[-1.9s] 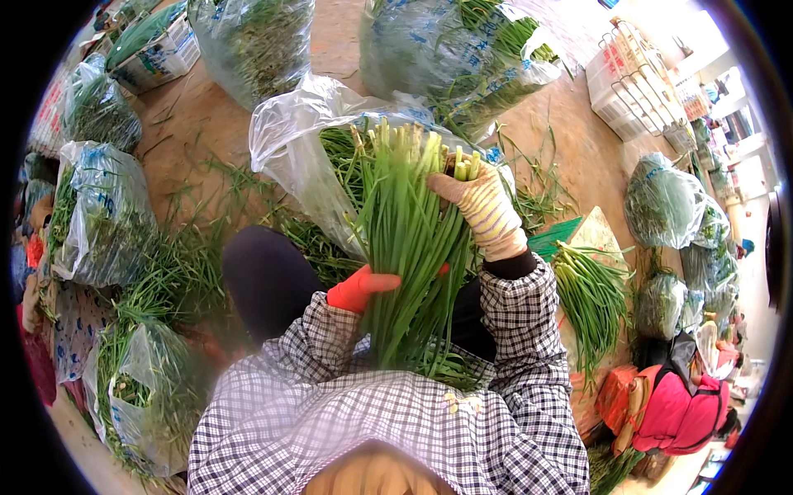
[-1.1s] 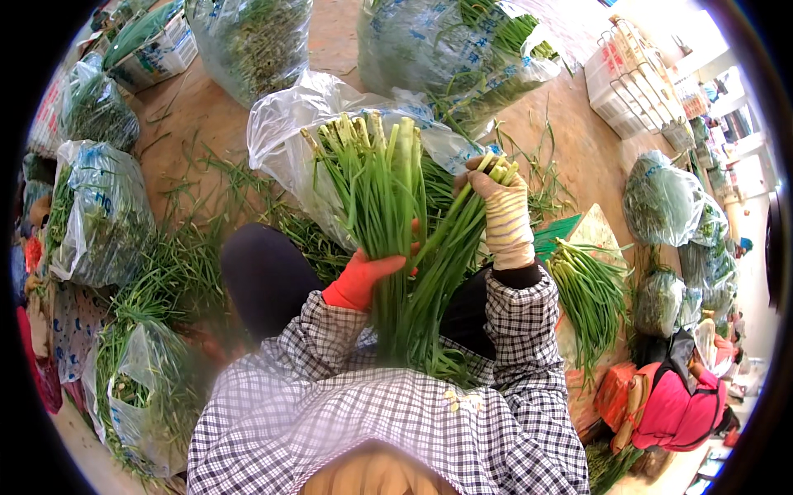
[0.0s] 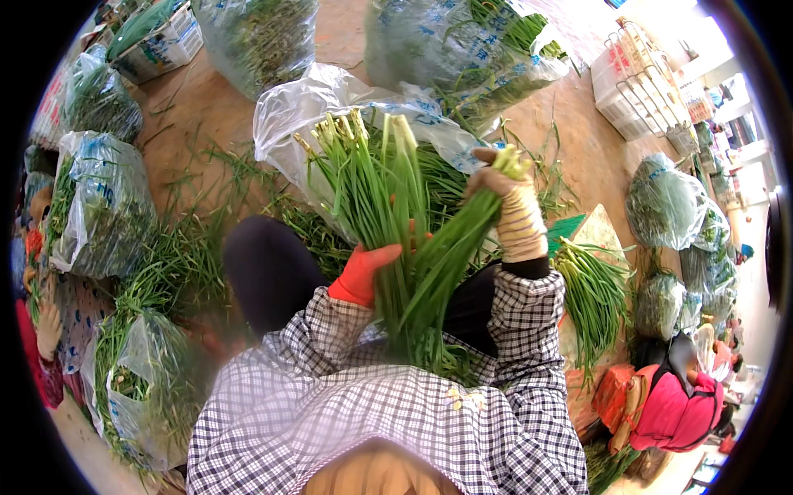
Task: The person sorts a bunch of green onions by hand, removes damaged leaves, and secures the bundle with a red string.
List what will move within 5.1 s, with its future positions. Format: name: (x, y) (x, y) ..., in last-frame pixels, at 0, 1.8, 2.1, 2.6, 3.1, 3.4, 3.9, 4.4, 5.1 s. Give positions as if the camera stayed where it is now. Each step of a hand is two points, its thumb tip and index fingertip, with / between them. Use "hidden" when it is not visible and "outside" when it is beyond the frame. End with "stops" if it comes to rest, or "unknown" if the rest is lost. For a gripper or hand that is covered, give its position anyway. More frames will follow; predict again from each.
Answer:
bunch of green onions: (382, 217) (382, 221) (403, 226) (421, 240) (404, 230) (408, 235) (397, 236) (397, 212) (396, 212)
small handful of green onions: (458, 238) (701, 322) (599, 293) (591, 289) stops
left hand: (395, 244)/(406, 217) (389, 281)/(416, 233) (398, 269)/(428, 248) (392, 251)/(442, 271) (376, 238)/(438, 260) (392, 237)/(438, 243) (375, 226)/(412, 209) (389, 230)/(412, 222) (402, 247)/(403, 220)
right hand: (485, 173)/(478, 160) (685, 248)/(687, 240) (563, 257)/(577, 248) (472, 195)/(457, 182) (510, 168)/(493, 168) (465, 178)/(459, 174) (487, 182)/(463, 167) (512, 162)/(507, 156) (626, 140)/(627, 140)

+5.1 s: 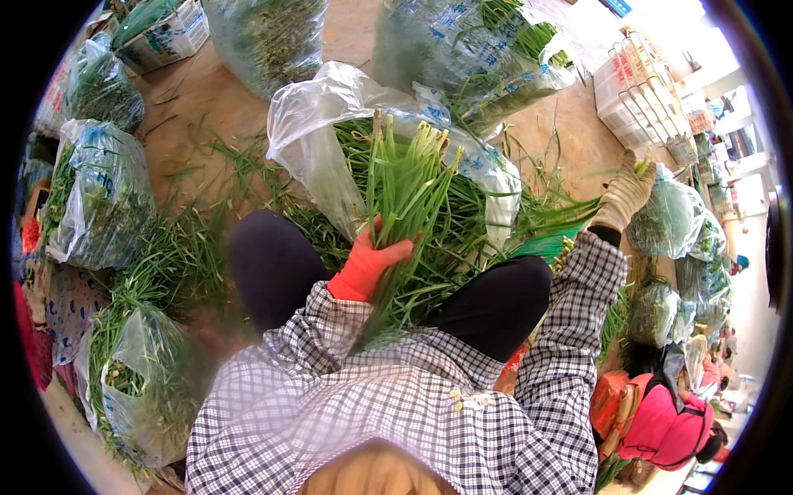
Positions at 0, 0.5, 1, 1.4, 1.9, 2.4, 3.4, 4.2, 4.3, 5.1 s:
bunch of green onions: (401, 213) (406, 219) (415, 227) (404, 221) (402, 223) (406, 224) (409, 231) (485, 212) (517, 196) (462, 229)
left hand: (407, 247)/(408, 220) (404, 253)/(410, 228) (409, 269)/(416, 229) (409, 262)/(413, 226) (391, 230)/(400, 213) (398, 234)/(401, 215) (365, 229)/(394, 218) (390, 224)/(396, 222) (388, 221)/(391, 220) (396, 228)/(405, 229)
right hand: (627, 148)/(628, 149) (443, 193)/(440, 181) (517, 157)/(521, 151) (517, 162)/(517, 157) (522, 163)/(515, 171) (525, 149)/(522, 146) (448, 175)/(448, 172) (563, 159)/(555, 148) (620, 159)/(611, 150) (472, 164)/(475, 163)

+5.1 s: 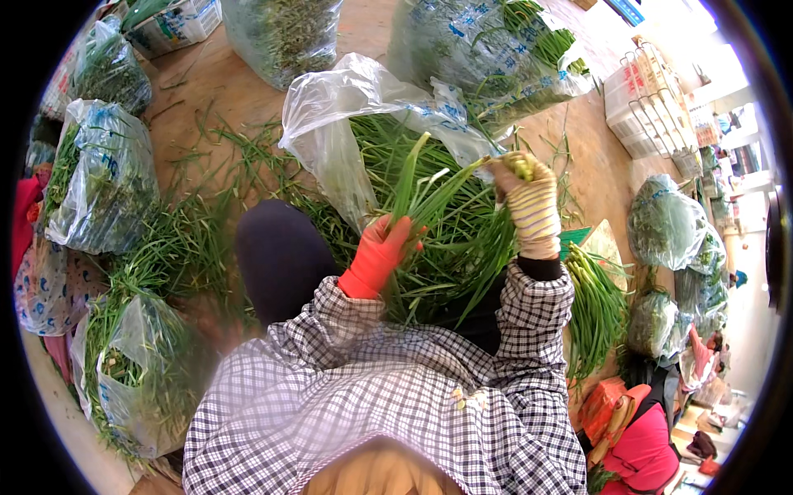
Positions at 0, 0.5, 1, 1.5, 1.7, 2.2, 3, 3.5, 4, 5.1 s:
bunch of green onions: (477, 229) (498, 241) (495, 238) (458, 244) (457, 248) (452, 243) (444, 248) (456, 256) (647, 209) (696, 326)
left hand: (411, 225)/(419, 226) (400, 216)/(409, 225) (378, 206)/(391, 207) (431, 223)/(436, 215) (419, 219)/(424, 212) (417, 221)/(416, 213) (420, 221)/(424, 216) (438, 246)/(443, 252) (429, 317)/(436, 295) (458, 271)/(478, 239)
right hand: (491, 165)/(494, 165) (518, 166)/(522, 150) (489, 188)/(493, 183) (453, 191)/(454, 183) (457, 202)/(459, 198) (446, 193)/(449, 176) (441, 203)/(444, 182) (456, 212)/(453, 193) (719, 221)/(709, 202) (689, 315)/(701, 301)

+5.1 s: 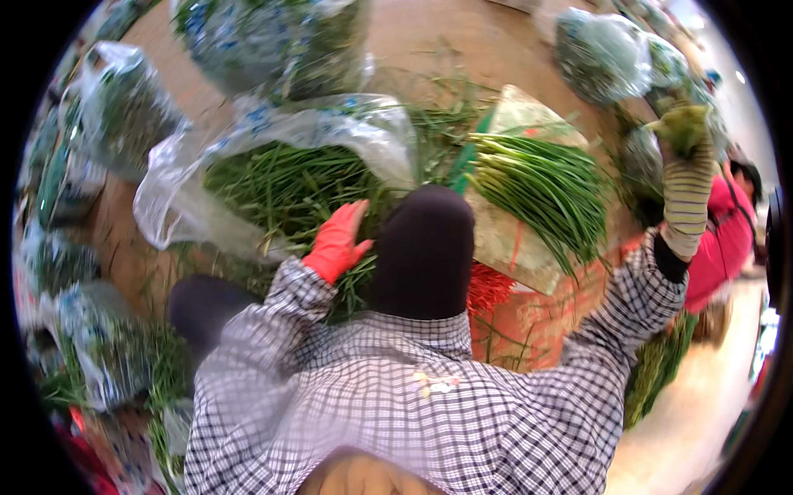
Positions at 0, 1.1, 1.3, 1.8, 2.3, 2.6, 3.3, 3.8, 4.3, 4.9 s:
bunch of green onions: (675, 142) (540, 147) stops
clear plastic bag of green onions: (285, 179) (279, 182) (284, 180) (314, 174) (312, 180) (316, 179) (307, 166) (304, 178) stops
bunch of green onions: hidden hidden hidden hidden hidden hidden hidden (349, 145) (343, 159) (289, 126)
left hand: (365, 239)/(360, 199) (365, 235)/(360, 210) (356, 228)/(340, 202) (386, 202)/(371, 188) (372, 212)/(371, 196) (371, 206)/(369, 190) (364, 153)/(345, 110) (363, 159)/(359, 137) (366, 167)/(369, 137) (293, 139)/(276, 117)
right hand: (655, 132)/(660, 106) (354, 176)/(347, 167) (369, 142)/(360, 124) (410, 109)/(409, 79) (393, 113)/(398, 86) (405, 115)/(412, 94) (364, 50)/(365, 14) (366, 72)/(363, 35) (368, 80)/(362, 44) (357, 106)/(356, 62)

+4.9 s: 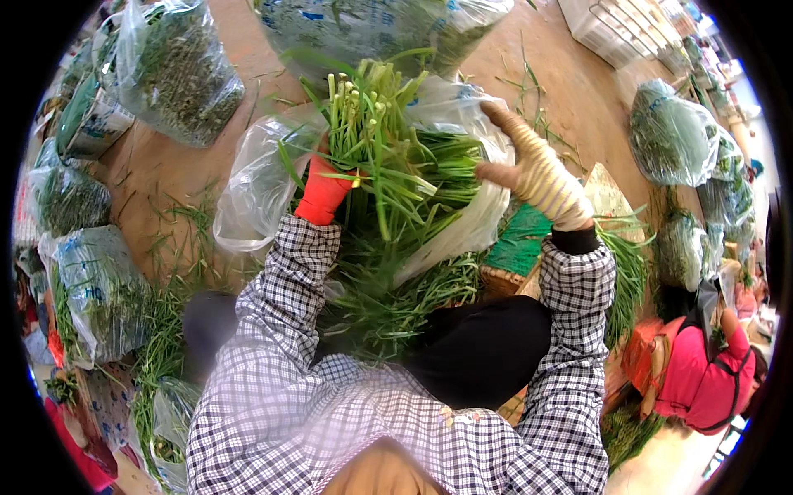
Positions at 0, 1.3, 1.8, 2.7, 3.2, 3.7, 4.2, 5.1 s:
bunch of green onions: (372, 142) (405, 176) (412, 164) (273, 308) (315, 254) (357, 271) (414, 274) (340, 278)
left hand: (374, 161)/(358, 124) (418, 197)/(407, 130) (418, 163)/(415, 132) (353, 310)/(182, 162) (259, 248)/(316, 195) (335, 253)/(397, 243) (413, 373)/(426, 348) (360, 346)/(367, 287)
right hand: (477, 168)/(486, 108) (417, 182)/(457, 117) (414, 72)/(404, 67) (60, 164)/(64, 194) (382, 307)/(323, 193) (399, 329)/(380, 276) (470, 310)/(444, 251) (357, 270)/(353, 174)

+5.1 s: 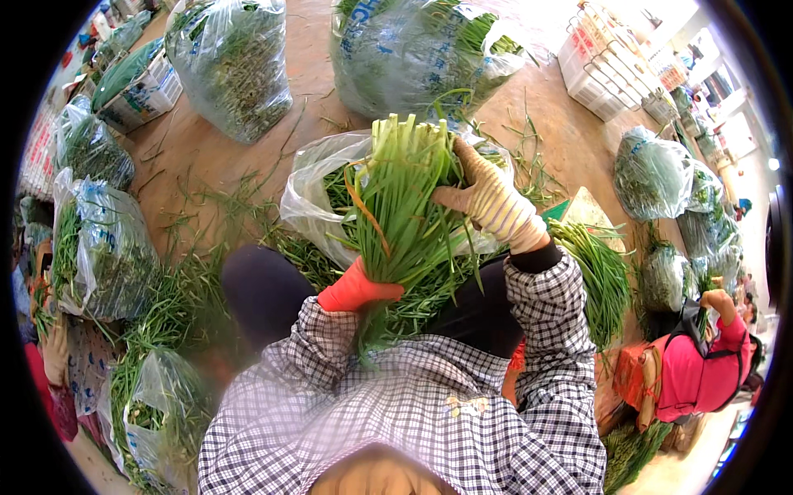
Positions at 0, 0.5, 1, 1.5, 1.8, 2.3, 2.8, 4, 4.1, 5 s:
bunch of green onions: (406, 217) (424, 211) (419, 225) (417, 212) (418, 214) (415, 213) (409, 218) (409, 222) (406, 220) (390, 217)
right hand: (435, 192)/(438, 136) (488, 85)/(496, 87) (408, 186)/(379, 148) outside (363, 106)/(352, 91) outside (396, 143)/(392, 135) (407, 164)/(393, 149) (407, 157)/(394, 144) outside

